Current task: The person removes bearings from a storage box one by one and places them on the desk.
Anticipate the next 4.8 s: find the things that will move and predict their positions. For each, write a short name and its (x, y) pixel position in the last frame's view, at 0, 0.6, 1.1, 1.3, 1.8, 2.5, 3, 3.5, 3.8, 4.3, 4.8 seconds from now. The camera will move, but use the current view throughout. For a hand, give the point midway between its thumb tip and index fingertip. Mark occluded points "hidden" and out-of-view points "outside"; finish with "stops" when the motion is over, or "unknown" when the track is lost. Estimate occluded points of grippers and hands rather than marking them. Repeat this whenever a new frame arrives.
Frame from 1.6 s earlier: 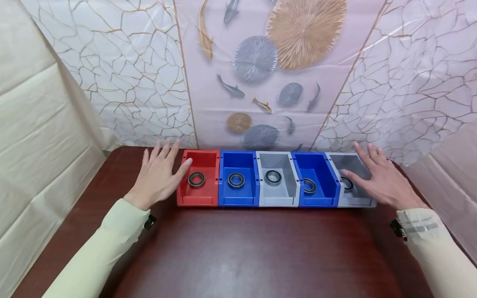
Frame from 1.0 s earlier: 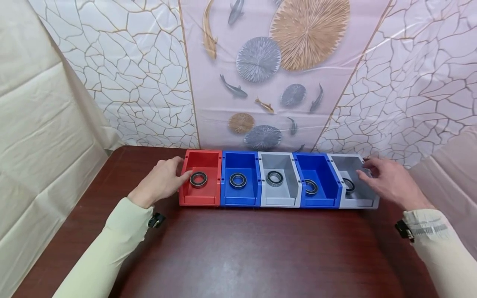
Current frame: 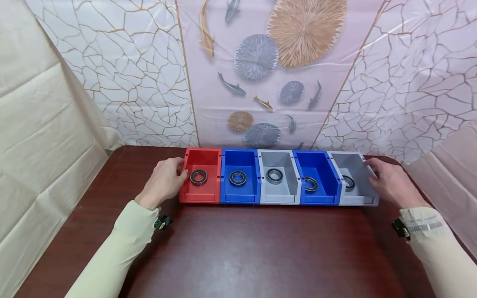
right hand: (369, 170) (359, 174) (352, 176) (347, 177) (345, 179) (342, 183) stops

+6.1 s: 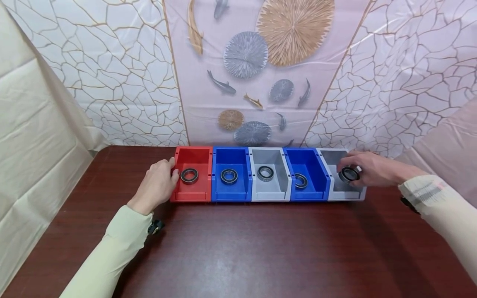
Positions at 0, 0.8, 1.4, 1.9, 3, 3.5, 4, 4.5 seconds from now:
black metal ball bearing: (350, 174) (355, 182) (356, 192) (356, 203) (348, 221) stops
right hand: (347, 179) (352, 188) (353, 198) (353, 209) (345, 225) (347, 227) (347, 228) (344, 222)

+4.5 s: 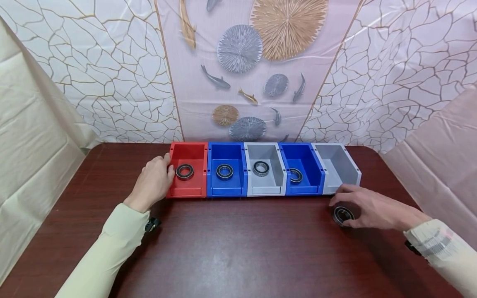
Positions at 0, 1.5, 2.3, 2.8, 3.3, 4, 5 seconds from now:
right hand: (338, 215) (321, 172) (302, 171) (296, 173) (295, 178) stops

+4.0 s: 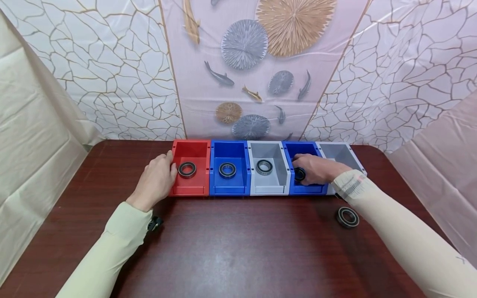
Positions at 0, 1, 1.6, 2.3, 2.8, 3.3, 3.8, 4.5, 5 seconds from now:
black metal ball bearing: (299, 174) (300, 174) (303, 173) (311, 169) (315, 174) (317, 178) (320, 186) (315, 206) (314, 215)
right hand: (300, 178) (300, 177) (304, 179) (308, 176) (311, 182) (314, 187) (317, 195) (314, 212) (313, 220)

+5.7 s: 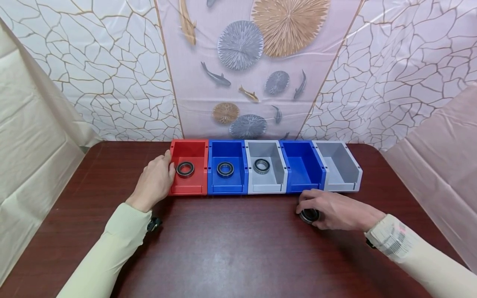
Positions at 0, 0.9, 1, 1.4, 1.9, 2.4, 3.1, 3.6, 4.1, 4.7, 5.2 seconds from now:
right hand: (308, 218) (305, 207) (304, 203) (301, 193) (293, 178) (282, 171) (266, 167) (262, 169) stops

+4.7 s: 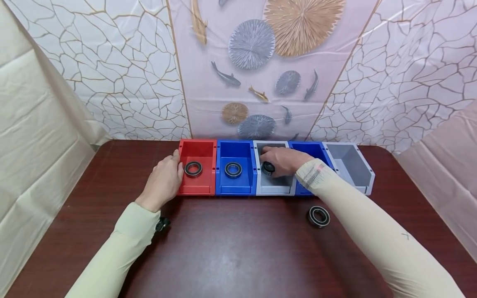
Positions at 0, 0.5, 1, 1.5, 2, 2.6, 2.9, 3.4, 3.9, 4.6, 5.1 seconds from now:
black metal ball bearing: (268, 167) (267, 167) (268, 168) (270, 168) (272, 167) (276, 167) (278, 166) (282, 166) (281, 177) (280, 192) (277, 205)
right hand: (270, 171) (270, 169) (270, 170) (272, 172) (273, 174) (276, 174) (278, 172) (282, 174) (281, 184) (279, 200) (279, 211)

